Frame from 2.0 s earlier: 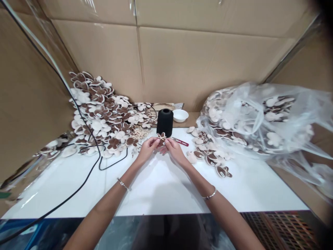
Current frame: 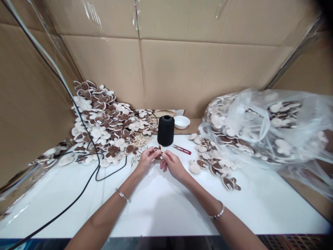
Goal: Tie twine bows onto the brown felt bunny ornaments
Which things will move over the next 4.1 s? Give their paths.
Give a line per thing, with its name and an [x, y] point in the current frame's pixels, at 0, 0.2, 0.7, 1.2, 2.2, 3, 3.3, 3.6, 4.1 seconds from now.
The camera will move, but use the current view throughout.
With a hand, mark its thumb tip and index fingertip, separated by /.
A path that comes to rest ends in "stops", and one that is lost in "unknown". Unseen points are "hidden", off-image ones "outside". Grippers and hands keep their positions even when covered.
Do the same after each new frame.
brown felt bunny ornament: [159, 153] [158, 153] [162, 153] [161, 156] [163, 156] [167, 158] [167, 158] [164, 159] [164, 158]
small twine bow: hidden hidden [162, 151] [162, 156] [163, 157] [166, 158] [165, 159] [163, 161] [162, 159]
left hand: [161, 151]/[157, 156] [161, 151]/[156, 156] [160, 148]/[159, 153] [162, 153]/[160, 157] [162, 153]/[161, 159] [164, 154]/[161, 161] [164, 154]/[161, 160] [165, 156]/[160, 163] [164, 154]/[158, 160]

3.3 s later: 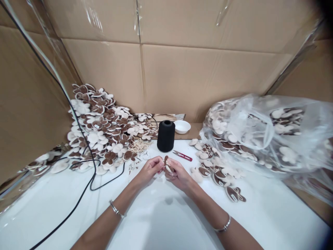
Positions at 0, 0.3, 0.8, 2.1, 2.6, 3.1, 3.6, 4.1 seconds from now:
brown felt bunny ornament: [168, 166] [164, 168] [164, 166] [164, 166] [163, 166] [160, 166] [164, 157] [163, 156]
small twine bow: [165, 167] [163, 170] [162, 167] [161, 165] [159, 165] [158, 163] [163, 155] [163, 154]
left hand: [164, 162]/[161, 168] [165, 164]/[160, 171] [164, 162]/[158, 168] [162, 159]/[159, 169] [161, 158]/[157, 168] [158, 154]/[155, 166] [164, 160]/[162, 159] [161, 159]/[162, 159]
right hand: [168, 159]/[169, 167] [164, 163]/[167, 170] [164, 165]/[167, 169] [166, 163]/[166, 167] [166, 162]/[164, 168] [165, 164]/[165, 169] [168, 159]/[169, 161] [169, 157]/[168, 161]

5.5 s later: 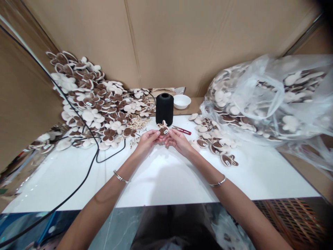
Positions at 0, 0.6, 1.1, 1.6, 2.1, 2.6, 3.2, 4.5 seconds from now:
brown felt bunny ornament: [163, 129] [163, 129] [165, 131] [161, 135] [161, 133] [160, 133] [164, 139] [162, 140]
left hand: [161, 133]/[161, 134] [161, 133]/[161, 135] [164, 135]/[162, 136] [166, 137]/[160, 134] [162, 133]/[160, 134] [158, 134]/[159, 138] [162, 135]/[162, 141] [160, 130]/[158, 138]
right hand: [170, 131]/[166, 135] [169, 132]/[166, 135] [169, 132]/[167, 130] [165, 138]/[162, 135] [165, 136]/[163, 136] [162, 137]/[161, 137] [165, 132]/[165, 141] [165, 131]/[164, 140]

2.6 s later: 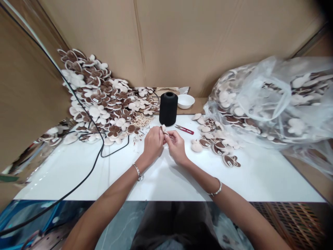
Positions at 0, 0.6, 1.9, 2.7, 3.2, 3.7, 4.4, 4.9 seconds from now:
brown felt bunny ornament: [163, 131] [167, 137] [165, 137] [165, 133] [165, 129] [166, 134] [166, 138] [167, 137]
left hand: [161, 132]/[162, 136] [165, 133]/[165, 139] [164, 128]/[162, 136] [143, 118]/[141, 115] [166, 131]/[164, 136] [165, 136]/[163, 140] stops
right hand: [165, 135]/[165, 135] [168, 130]/[168, 139] [169, 129]/[167, 138] [166, 131]/[166, 135] [167, 132]/[168, 132] [168, 136]/[167, 129] [168, 137]/[166, 133] [173, 132]/[170, 129]

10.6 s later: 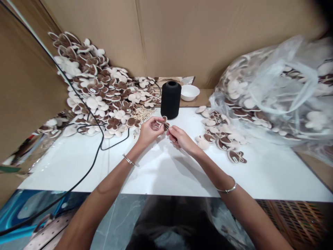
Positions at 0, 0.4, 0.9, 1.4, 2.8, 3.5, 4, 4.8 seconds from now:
red thread snips: [171, 133] [170, 133] [170, 133] [180, 121] [177, 124] [178, 125] [180, 123] [179, 123]
brown felt bunny ornament: [163, 124] [164, 125] [164, 125] [168, 125] [168, 131] [168, 129] [171, 122] [170, 125]
left hand: [164, 126]/[163, 121] [165, 126]/[164, 121] [166, 125]/[164, 121] [167, 126]/[166, 122] [166, 122]/[163, 126] [165, 125]/[165, 127] [162, 120]/[160, 124] [166, 124]/[167, 129]
right hand: [169, 128]/[169, 134] [168, 126]/[169, 134] [167, 127]/[169, 133] [175, 119]/[176, 124] [169, 126]/[176, 131] [169, 125]/[175, 131] [174, 122]/[176, 126] [174, 123]/[176, 128]

